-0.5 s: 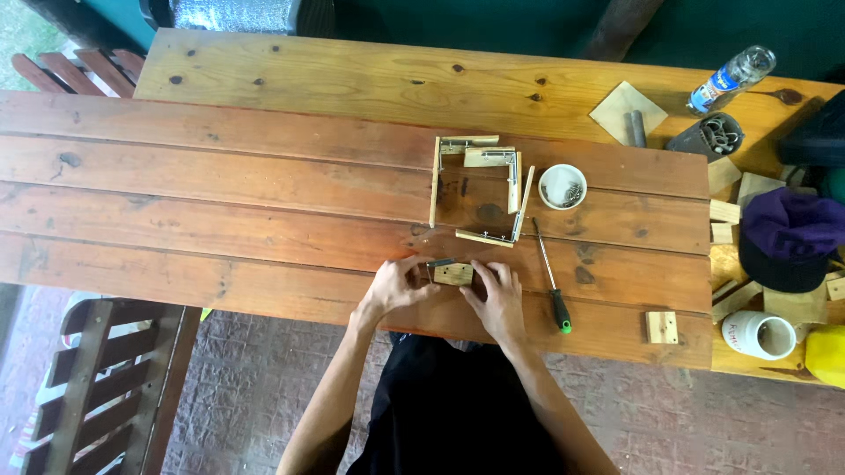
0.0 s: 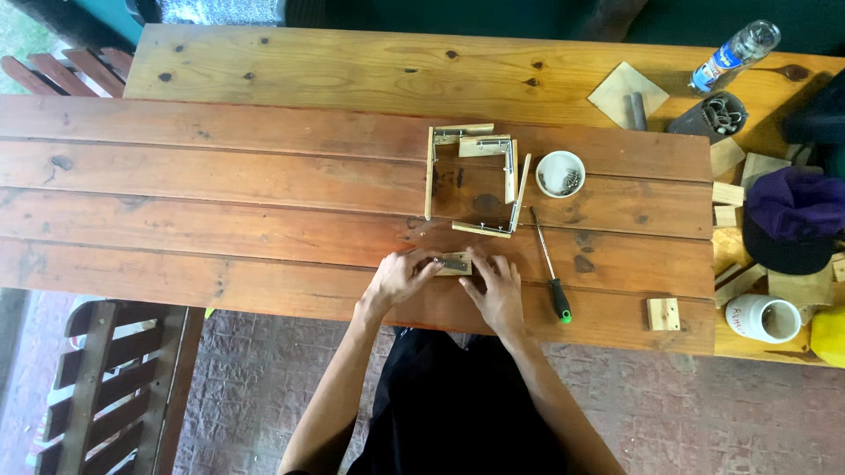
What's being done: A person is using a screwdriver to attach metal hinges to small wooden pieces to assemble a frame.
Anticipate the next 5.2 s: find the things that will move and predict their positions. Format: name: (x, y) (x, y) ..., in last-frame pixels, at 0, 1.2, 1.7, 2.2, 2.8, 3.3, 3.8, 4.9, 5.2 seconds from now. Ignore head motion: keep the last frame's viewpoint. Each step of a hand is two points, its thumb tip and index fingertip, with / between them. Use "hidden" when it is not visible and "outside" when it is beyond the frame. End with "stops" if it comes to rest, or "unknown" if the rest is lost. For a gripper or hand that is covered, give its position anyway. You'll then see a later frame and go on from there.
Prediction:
right hand: (462, 280)/(470, 251) (465, 279)/(463, 261) (463, 279)/(464, 263) (462, 277)/(463, 265) (583, 195)/(584, 187) (569, 176)/(577, 168) (507, 230)/(506, 230) (436, 267)/(443, 258) (442, 266)/(440, 261)

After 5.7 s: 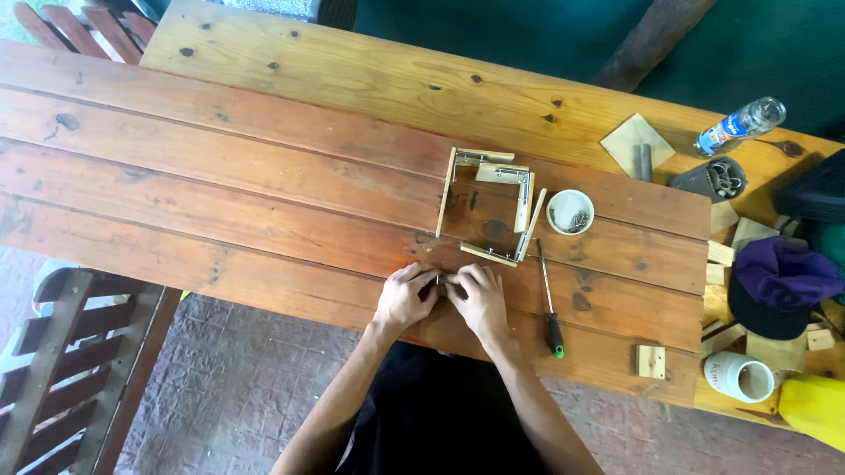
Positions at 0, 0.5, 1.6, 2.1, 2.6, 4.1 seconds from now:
right hand: (446, 284)/(451, 281) (447, 286)/(450, 283) (446, 283)/(454, 280) (444, 284)/(451, 283) (536, 255)/(540, 257) (475, 283)/(472, 279)

